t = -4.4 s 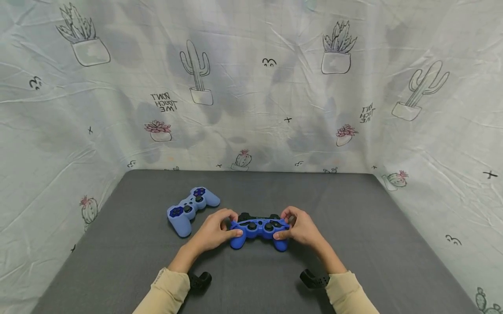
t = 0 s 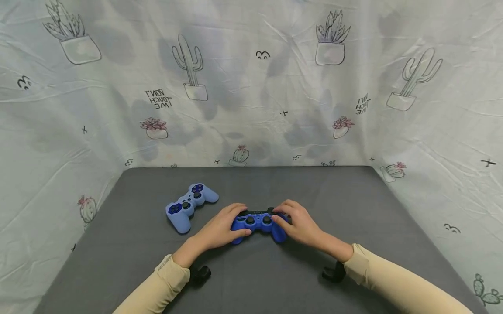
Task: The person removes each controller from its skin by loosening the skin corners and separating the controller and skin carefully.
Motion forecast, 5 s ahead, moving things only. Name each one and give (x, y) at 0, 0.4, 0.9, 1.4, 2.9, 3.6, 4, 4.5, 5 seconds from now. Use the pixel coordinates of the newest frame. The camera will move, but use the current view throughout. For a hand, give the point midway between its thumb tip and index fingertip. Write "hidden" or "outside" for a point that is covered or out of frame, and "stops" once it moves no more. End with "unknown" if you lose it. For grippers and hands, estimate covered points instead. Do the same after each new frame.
right hand: (270, 218) (264, 217) (264, 218) (264, 218) (264, 229) (264, 225) stops

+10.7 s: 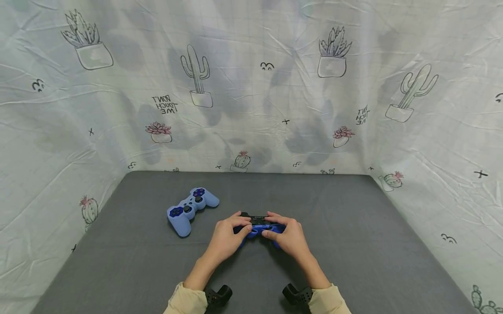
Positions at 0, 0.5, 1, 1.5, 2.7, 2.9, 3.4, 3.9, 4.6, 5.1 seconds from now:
left hand: (249, 227) (239, 225) (235, 229) (236, 230) (234, 236) (234, 237) (234, 240) (232, 244) (234, 239) (234, 240)
right hand: (261, 227) (263, 227) (275, 232) stops

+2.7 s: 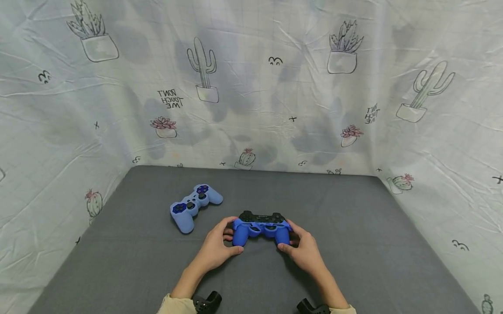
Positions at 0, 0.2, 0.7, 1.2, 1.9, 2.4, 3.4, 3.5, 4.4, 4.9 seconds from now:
right hand: (281, 235) (280, 235) (280, 235) (280, 234) (280, 234) (280, 234) (280, 242) (280, 243) (281, 243) (280, 248)

